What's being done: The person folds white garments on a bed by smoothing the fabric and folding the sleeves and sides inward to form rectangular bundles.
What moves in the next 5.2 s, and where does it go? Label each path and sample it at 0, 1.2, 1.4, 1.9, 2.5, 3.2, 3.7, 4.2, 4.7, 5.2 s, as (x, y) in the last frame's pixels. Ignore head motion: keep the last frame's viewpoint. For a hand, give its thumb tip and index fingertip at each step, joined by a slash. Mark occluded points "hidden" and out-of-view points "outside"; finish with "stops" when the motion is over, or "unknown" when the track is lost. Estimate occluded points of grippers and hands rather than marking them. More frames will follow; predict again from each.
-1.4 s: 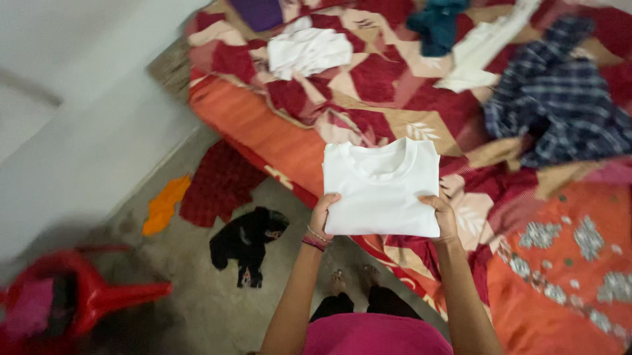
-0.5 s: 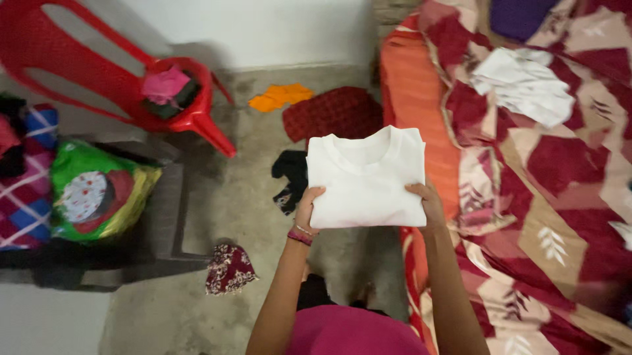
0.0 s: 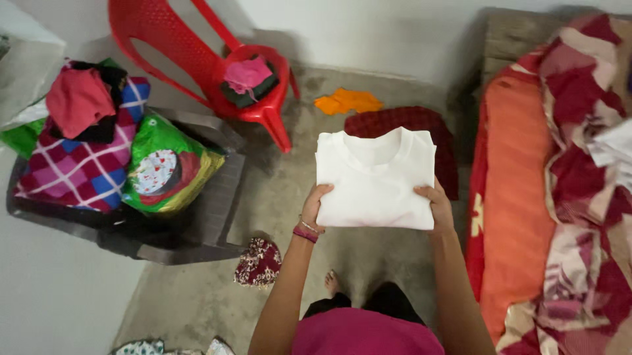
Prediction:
folded white T-shirt: (375, 181) (210, 95) (183, 91) (167, 82) (160, 68) (242, 136) (242, 136) (242, 136) (242, 136) hidden
left hand: (330, 188)/(335, 175) (179, 114)/(184, 108) (152, 109)/(161, 105) (137, 99)/(140, 92) (138, 83)/(130, 70) (157, 99)/(142, 85) (217, 122)/(207, 105) (316, 163)/(315, 141) (415, 210)/(422, 179) (492, 237)/(515, 201)
right hand: (417, 190)/(416, 165) (234, 87)/(235, 73) (206, 83)/(208, 70) (193, 75)/(193, 74) (183, 64)/(180, 56) (197, 78)/(200, 64) (235, 107)/(242, 91) (344, 168)/(366, 155) (453, 236)/(497, 231) (541, 280)/(602, 294)

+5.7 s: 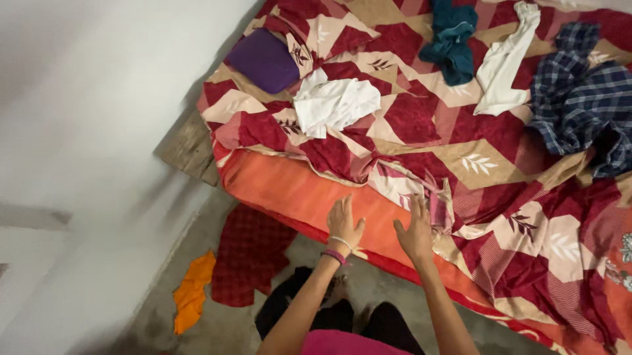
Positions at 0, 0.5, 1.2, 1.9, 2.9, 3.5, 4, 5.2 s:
long white tunic with tassels: (334, 103) (334, 103) (334, 103) (334, 103) (331, 101) (359, 127) (381, 147) (391, 150)
left hand: (364, 220)/(349, 193) (370, 173)/(355, 151) (322, 141)/(307, 127) (311, 124)/(297, 116) (342, 123)/(340, 122) (379, 149)/(383, 128) (437, 202)/(438, 197) (478, 157)/(497, 140)
right hand: (394, 223)/(414, 197) (395, 173)/(407, 146) (343, 139)/(353, 117) (327, 135)/(336, 115) (345, 118)/(343, 123) (421, 173)/(415, 160) (442, 197)/(442, 195) (473, 209)/(463, 194)

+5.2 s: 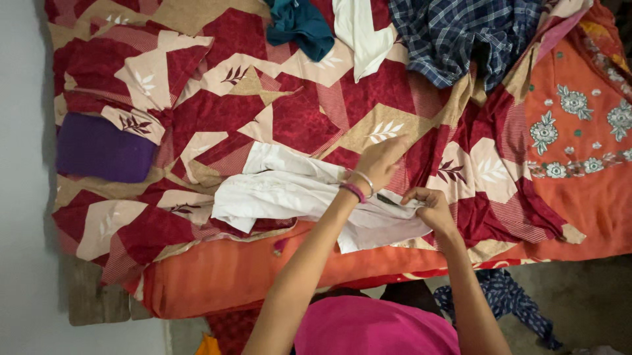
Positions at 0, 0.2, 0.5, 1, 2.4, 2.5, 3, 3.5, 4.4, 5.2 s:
long white tunic with tassels: (311, 194) (316, 193) (334, 198) (402, 182) (433, 188) (433, 188) (418, 188) (411, 189) (421, 200) (425, 199)
left hand: (399, 168)/(408, 144) (364, 173)/(338, 159) (345, 176)/(322, 184) (482, 125)/(473, 114) (368, 208)/(356, 204) (341, 216)/(327, 214) (302, 227)/(296, 231) (283, 234)/(295, 226) (325, 200)/(303, 209) (304, 208)/(287, 192)
right hand: (422, 214)/(405, 203) (425, 212)/(408, 202) (444, 205)/(428, 198) (527, 199)/(521, 183) (394, 203)/(392, 192) (367, 208)/(365, 195) (325, 218)/(319, 206) (326, 251)/(314, 241) (346, 222)/(339, 215) (355, 211)/(350, 200)

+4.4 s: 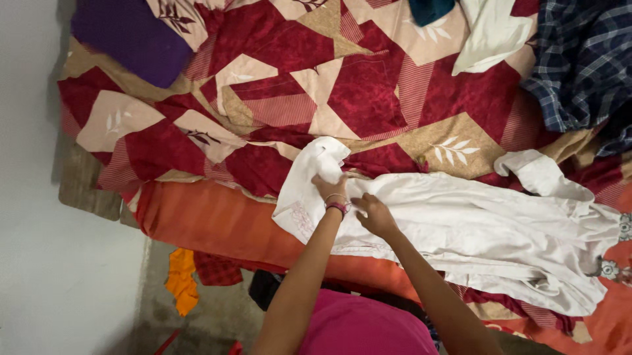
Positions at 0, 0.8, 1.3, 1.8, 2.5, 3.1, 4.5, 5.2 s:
long white tunic with tassels: (449, 225) (454, 228) (455, 219) (458, 197) (439, 187) (426, 190) (439, 195) (452, 186)
left hand: (345, 173)/(317, 171) (319, 180)/(309, 156) (320, 164)/(314, 157) (317, 128)/(313, 123) (315, 184)/(288, 167) (284, 205)/(283, 203) (339, 227)/(315, 239) (406, 244)/(403, 245)
right hand: (358, 214)/(354, 203) (372, 198)/(372, 184) (381, 178)/(383, 172) (411, 125)/(406, 117) (359, 193)/(363, 180) (347, 232)/(341, 223) (412, 264)/(417, 251) (490, 256)/(486, 255)

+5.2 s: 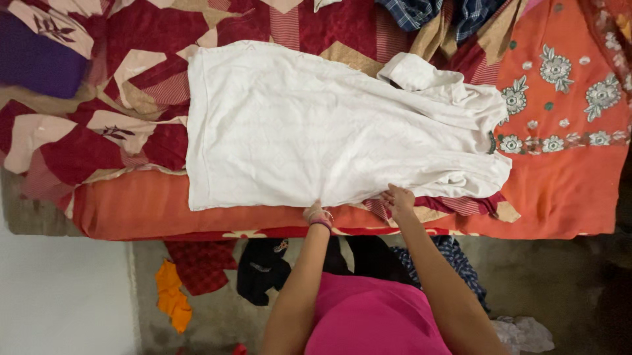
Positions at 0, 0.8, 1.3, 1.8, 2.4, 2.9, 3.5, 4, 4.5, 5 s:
long white tunic with tassels: (341, 130) (338, 139) (344, 148) (374, 135) (380, 117) (371, 127) (373, 124) (365, 120) (374, 121) (381, 120)
left hand: (318, 194)/(318, 198) (391, 181)/(387, 178) (435, 125)/(430, 115) (471, 75)/(460, 70) (493, 129)/(490, 114) (463, 202)/(459, 178) (481, 209)/(470, 194) (467, 204)/(455, 191) (475, 218)/(477, 207) (488, 204)/(486, 193)
right hand: (390, 182)/(390, 184) (434, 184)/(446, 191) (480, 124)/(498, 115) (506, 89)/(507, 93) (505, 148)/(517, 150) (506, 169)/(504, 175) (490, 191)/(483, 187) (480, 192)/(468, 198) (498, 185)/(479, 193) (500, 191)/(495, 189)

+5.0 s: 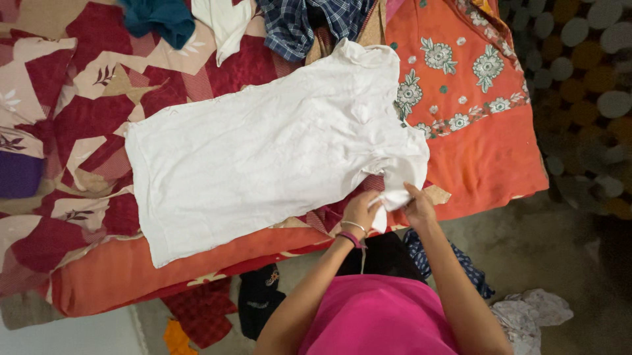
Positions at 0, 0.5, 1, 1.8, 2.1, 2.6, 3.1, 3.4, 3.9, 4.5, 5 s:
long white tunic with tassels: (276, 155) (270, 157) (265, 156) (268, 161) (274, 159) (278, 157) (277, 157) (270, 157) (259, 154) (244, 157) (228, 161)
left hand: (383, 204)/(380, 195) (358, 133)/(350, 126) (367, 97)/(357, 73) (342, 170)/(336, 172) (342, 181)/(335, 172) (309, 208)/(306, 205) (292, 221)/(289, 215) (284, 218)/(280, 217) (254, 226)/(253, 222) (221, 236)/(221, 227) (191, 241)/(193, 233)
right hand: (407, 185)/(405, 184) (399, 177)/(423, 157) (409, 140)/(410, 138) (413, 159)/(416, 162) (421, 154)/(431, 144) (361, 180)/(360, 175) (327, 208)/(322, 201) (290, 215)/(289, 211) (260, 223)/(253, 212) (220, 238)/(211, 226) (200, 238)/(195, 227)

